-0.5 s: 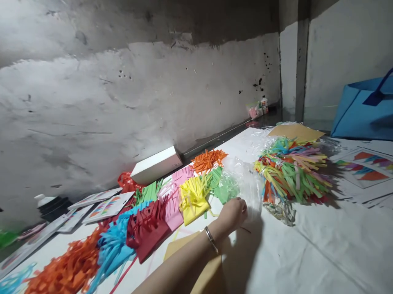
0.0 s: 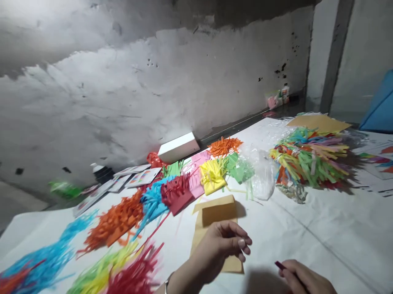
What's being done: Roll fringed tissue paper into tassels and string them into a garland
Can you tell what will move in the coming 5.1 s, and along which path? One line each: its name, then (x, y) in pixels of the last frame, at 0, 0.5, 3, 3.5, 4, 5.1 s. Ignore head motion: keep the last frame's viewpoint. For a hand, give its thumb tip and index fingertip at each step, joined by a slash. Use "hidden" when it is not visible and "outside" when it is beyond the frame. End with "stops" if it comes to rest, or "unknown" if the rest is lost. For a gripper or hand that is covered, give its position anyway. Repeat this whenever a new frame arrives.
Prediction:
thin twist tie: (243, 243) outside hidden hidden hidden hidden
left hand: (250, 243)/(245, 239) outside (122, 249)/(131, 245) (154, 216)/(154, 214) (149, 208)/(153, 208) (155, 212)/(161, 213)

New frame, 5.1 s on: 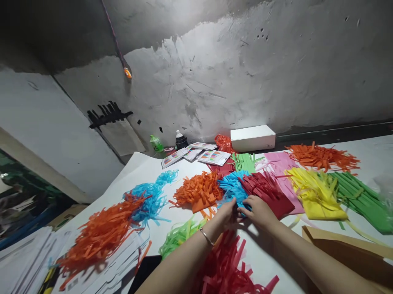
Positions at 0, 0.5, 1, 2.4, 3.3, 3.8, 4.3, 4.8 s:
folded stack of blue fringed tissue: (235, 189) (234, 188) (235, 191) (236, 192) (236, 189) (228, 170) (243, 188) (243, 188)
blue fringed tissue tassel piece: hidden hidden hidden hidden (246, 202) (267, 234) (324, 293) outside
left hand: (239, 199)/(243, 202) (231, 193)/(240, 204) (239, 198)/(242, 199) unknown
right hand: (239, 208)/(242, 206) (238, 200)/(240, 197) (239, 204)/(241, 201) (250, 215)/(248, 215) (258, 207)/(254, 211) (295, 251)/(278, 247) (341, 285)/outside unknown

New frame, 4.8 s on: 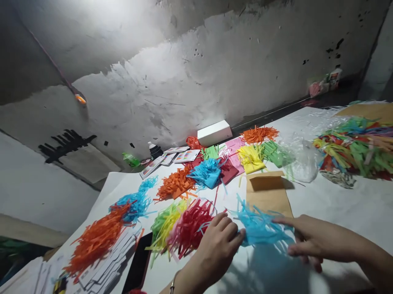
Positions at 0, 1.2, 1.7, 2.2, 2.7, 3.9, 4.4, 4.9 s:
blue fringed tissue tassel piece: (261, 229) (338, 226) (272, 264) (275, 258) (277, 262) (288, 263) (278, 257) (270, 253)
left hand: (240, 236)/(247, 233) (278, 237)/(282, 212) outside/(259, 265) (283, 291)/(283, 281) outside/(282, 282) (274, 292)/(283, 285) (265, 282)/(274, 279) (255, 251)/(256, 261)
right hand: (286, 246)/(271, 221) (376, 232)/(352, 209) (301, 271)/(280, 260) (303, 278)/(290, 277) (301, 274)/(295, 279) (325, 255)/(315, 244) (296, 259)/(291, 263) (281, 241)/(275, 241)

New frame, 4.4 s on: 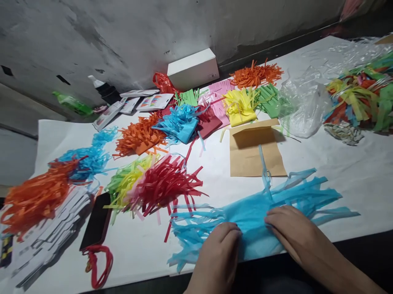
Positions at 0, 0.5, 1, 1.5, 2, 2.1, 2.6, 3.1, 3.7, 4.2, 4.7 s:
blue fringed tissue tassel piece: (253, 219) (244, 214) (248, 211) (243, 216) (248, 215) (248, 215) (242, 211) (248, 220) (250, 215) (241, 219) (251, 219)
left hand: (233, 242)/(244, 238) (227, 209)/(227, 219) (239, 222)/(243, 221) (220, 234)/(224, 223) (226, 220)/(230, 225) (225, 215)/(228, 221) (232, 214)/(231, 212) (237, 224)/(241, 228) (229, 219)/(231, 221) (233, 224)/(239, 226) (235, 222)/(238, 226)
right hand: (273, 223)/(266, 225) (260, 205)/(252, 203) (259, 219)/(251, 218) (274, 227)/(256, 220) (268, 213)/(266, 218) (266, 207)/(267, 214) (261, 218)/(251, 219) (267, 222)/(256, 222) (267, 203)/(267, 207) (247, 219)/(247, 225) (274, 214)/(267, 217)

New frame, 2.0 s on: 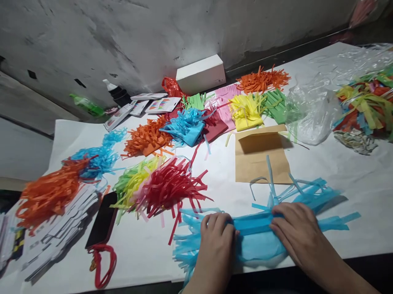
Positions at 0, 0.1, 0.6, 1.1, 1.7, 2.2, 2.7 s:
blue fringed tissue tassel piece: (253, 222) (253, 222) (248, 218) (254, 228) (255, 223) (246, 227) (256, 227)
left hand: (230, 226)/(234, 232) (229, 221)/(232, 227) (236, 220)/(236, 219) (242, 232)/(246, 236) (233, 225)/(236, 228) (238, 231)/(244, 234) (239, 229)/(243, 233)
right hand: (275, 222)/(272, 227) (272, 215)/(273, 223) (267, 226)/(257, 227) (273, 231)/(262, 231) (274, 211)/(273, 216) (252, 227)/(252, 233) (281, 223)/(274, 226)

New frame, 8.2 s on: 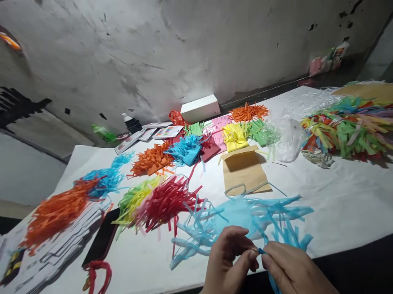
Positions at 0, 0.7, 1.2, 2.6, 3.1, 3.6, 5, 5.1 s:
blue fringed tissue tassel piece: (263, 253) (261, 279) (263, 285) (174, 209) (150, 189) stops
blue fringed tissue sheet: (239, 220) (239, 220) (239, 220) (239, 220) (240, 225) (241, 228) (237, 236) (239, 236)
left hand: (254, 253)/(246, 235) (242, 272)/(245, 251) (245, 272)/(251, 258) (125, 229)/(127, 234) (227, 245)/(233, 241) (227, 247)/(236, 246) (214, 233)/(216, 225) (226, 241)/(232, 237)
right hand: (263, 257)/(262, 277) (255, 265)/(255, 280) (256, 268)/(258, 283) (257, 242)/(241, 227) (261, 249)/(244, 247) (276, 251)/(256, 236) (251, 228)/(249, 223) (251, 227)/(249, 223)

